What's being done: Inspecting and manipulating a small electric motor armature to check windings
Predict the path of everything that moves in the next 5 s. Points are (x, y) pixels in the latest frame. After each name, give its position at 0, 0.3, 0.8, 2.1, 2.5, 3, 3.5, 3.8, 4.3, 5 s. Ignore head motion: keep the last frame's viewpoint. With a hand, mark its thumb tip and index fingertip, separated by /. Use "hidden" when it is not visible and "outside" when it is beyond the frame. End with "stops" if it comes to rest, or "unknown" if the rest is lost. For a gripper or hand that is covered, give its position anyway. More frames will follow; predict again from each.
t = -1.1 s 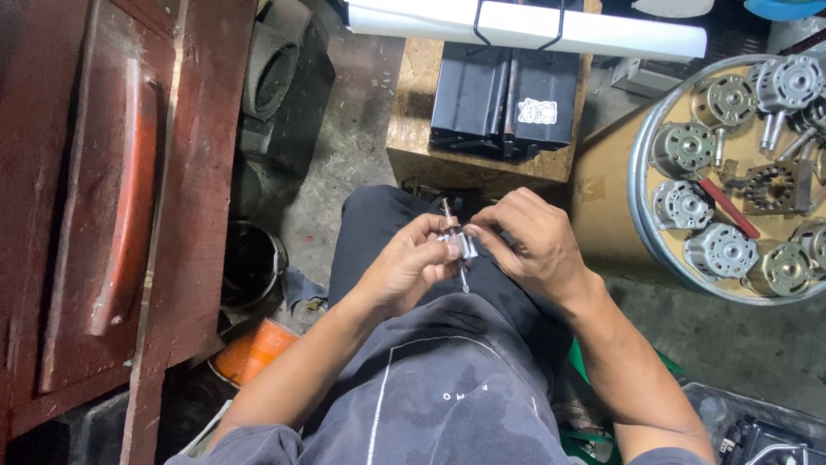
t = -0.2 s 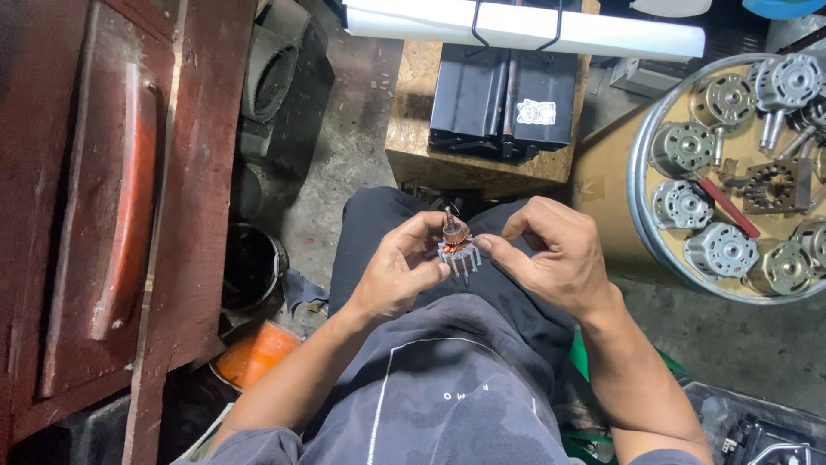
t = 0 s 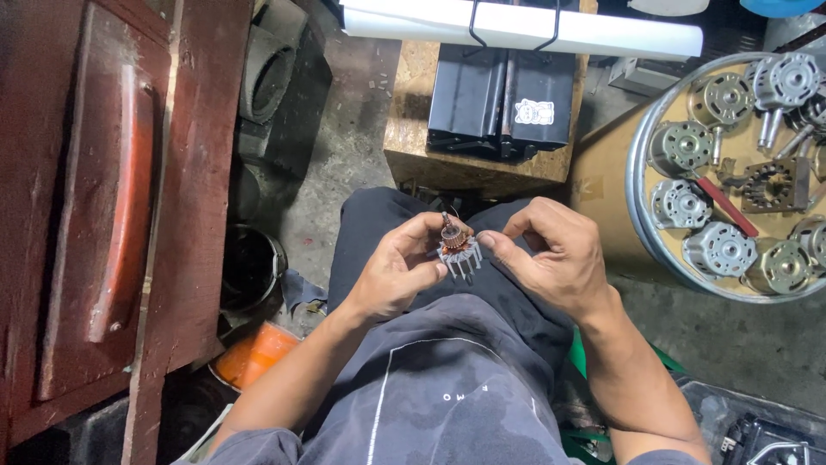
small electric motor armature: (457, 251) (458, 252) (447, 237) (452, 235) (457, 241) (457, 242) (460, 243) (459, 246) stops
left hand: (447, 271)/(463, 229) (448, 272)/(463, 234) (431, 254)/(453, 211) (442, 231)/(447, 225) (451, 232)/(454, 233) (456, 236)/(461, 230) (458, 248)/(459, 237) (461, 254)/(463, 226) (470, 260)/(471, 221) (454, 265)/(466, 226)
right hand: (484, 232)/(505, 240) (491, 228)/(510, 238) (486, 235)/(504, 248) (473, 242)/(483, 251) (474, 230)/(474, 229) (478, 226)/(478, 225) (475, 222)/(479, 220) (473, 225)/(481, 226) (489, 231)/(517, 233) (484, 232)/(508, 238)

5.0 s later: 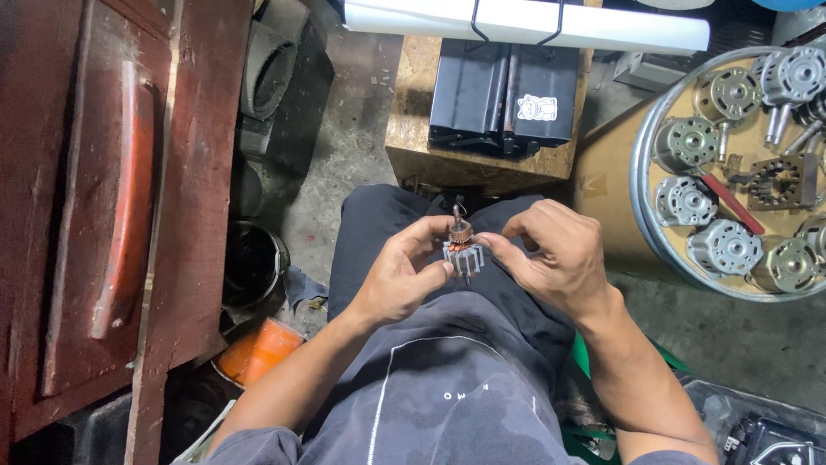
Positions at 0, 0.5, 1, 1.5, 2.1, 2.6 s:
small electric motor armature: (462, 251) (460, 253) (457, 253) (449, 251) (446, 226) (450, 229)
left hand: (452, 265)/(465, 226) (450, 274)/(468, 237) (451, 275)/(468, 237) (439, 265)/(453, 222) (430, 243)/(457, 211) (438, 233)/(451, 212)
right hand: (482, 232)/(507, 238) (494, 226)/(515, 238) (495, 224)/(516, 236) (494, 233)/(501, 235) (482, 254)/(473, 248) (476, 253)/(470, 247)

